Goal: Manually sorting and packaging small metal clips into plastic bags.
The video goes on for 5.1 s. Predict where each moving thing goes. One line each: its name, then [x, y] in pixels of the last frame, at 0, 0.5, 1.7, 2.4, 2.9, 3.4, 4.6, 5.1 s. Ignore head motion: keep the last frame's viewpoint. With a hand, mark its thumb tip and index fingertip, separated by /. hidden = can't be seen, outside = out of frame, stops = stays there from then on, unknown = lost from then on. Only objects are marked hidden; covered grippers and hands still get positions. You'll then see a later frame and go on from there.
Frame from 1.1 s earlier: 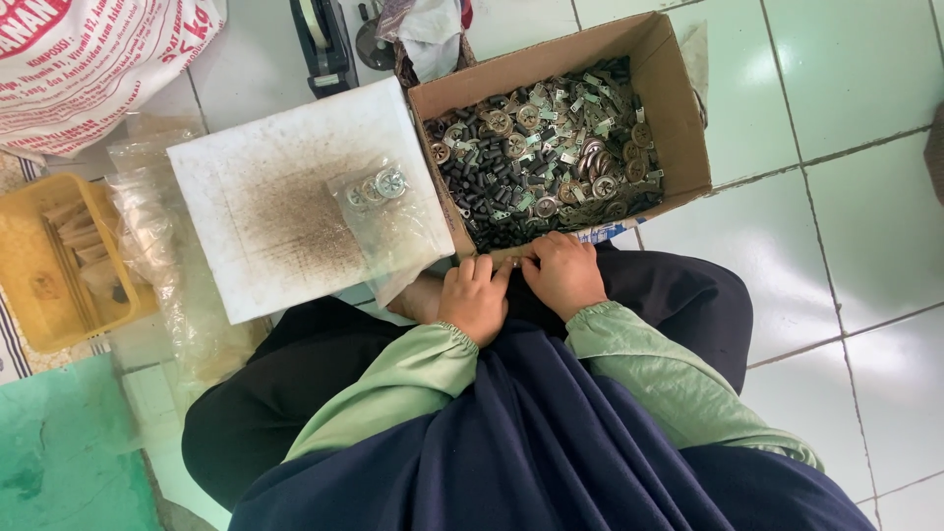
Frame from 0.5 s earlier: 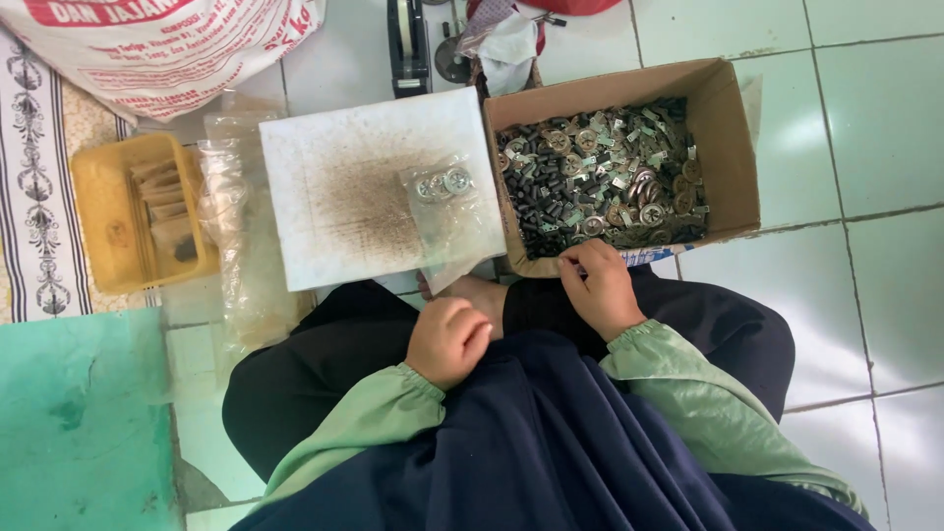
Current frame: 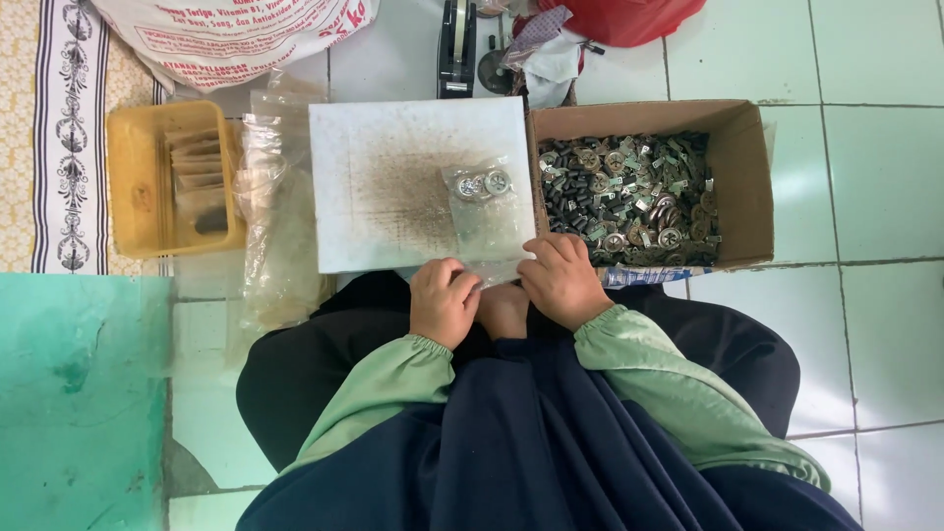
clear plastic bag of round metal clips: [485, 218] [485, 216] [490, 220] [496, 219] [494, 221] [496, 225] [496, 237] [492, 232]
left hand: [480, 283]/[475, 281] [495, 279]/[498, 269] [476, 258]/[477, 246] [493, 268]/[493, 265] [485, 254]/[482, 250] [483, 245]/[480, 244] [480, 255]/[479, 240] [512, 285]/[505, 239]
right hand: [520, 264]/[525, 266] [513, 278]/[508, 271] [522, 250]/[530, 238] [518, 262]/[521, 259] [522, 249]/[519, 236] [521, 249]/[526, 232] [524, 243]/[522, 231] [523, 235]/[525, 220]

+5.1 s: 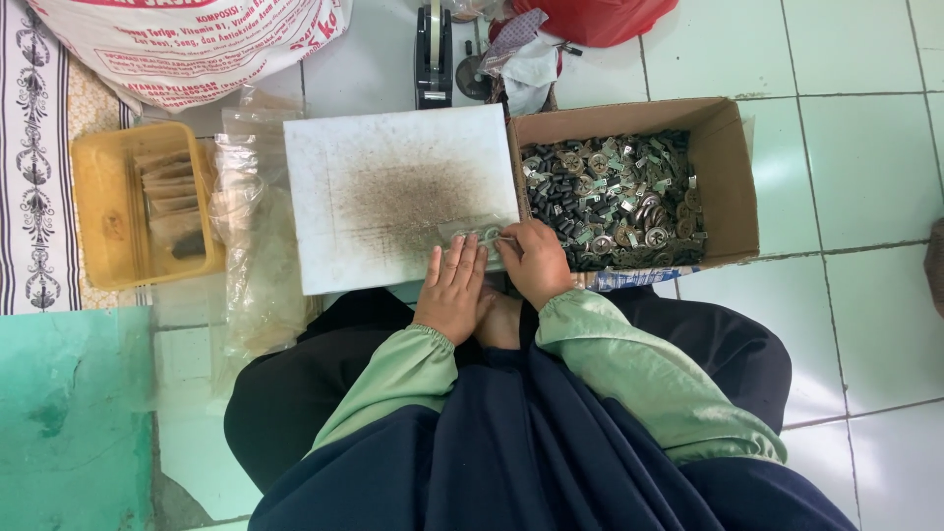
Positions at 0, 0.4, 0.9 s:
right hand: [503, 242]/[504, 227] [480, 295]/[490, 232] [482, 301]/[490, 237]

